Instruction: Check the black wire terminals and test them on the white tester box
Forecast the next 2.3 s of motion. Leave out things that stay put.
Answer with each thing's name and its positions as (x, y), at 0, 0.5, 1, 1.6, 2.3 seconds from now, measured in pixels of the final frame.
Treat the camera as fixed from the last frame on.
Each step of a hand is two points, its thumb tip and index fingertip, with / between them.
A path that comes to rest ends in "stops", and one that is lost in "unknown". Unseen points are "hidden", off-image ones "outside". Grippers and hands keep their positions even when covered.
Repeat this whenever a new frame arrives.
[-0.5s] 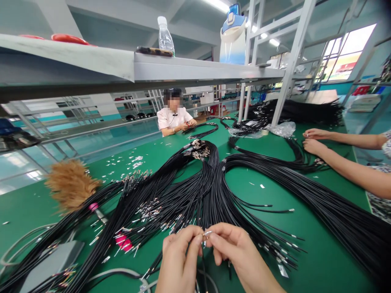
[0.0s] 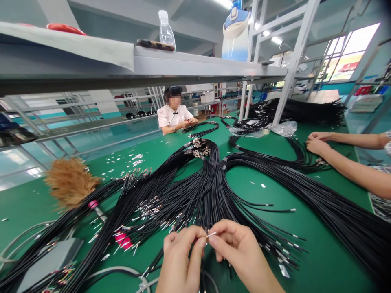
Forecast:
black wire with metal terminals: (203, 256) (204, 258) (207, 259) (208, 260) (187, 243)
left hand: (204, 237)/(208, 249) (204, 236)/(207, 248) (207, 237)/(208, 254) (206, 237)/(208, 255) (181, 221)/(185, 224)
right hand: (206, 237)/(208, 240) (208, 238)/(208, 243) (211, 242)/(210, 244) (211, 232)/(209, 244) (218, 236)/(221, 248)

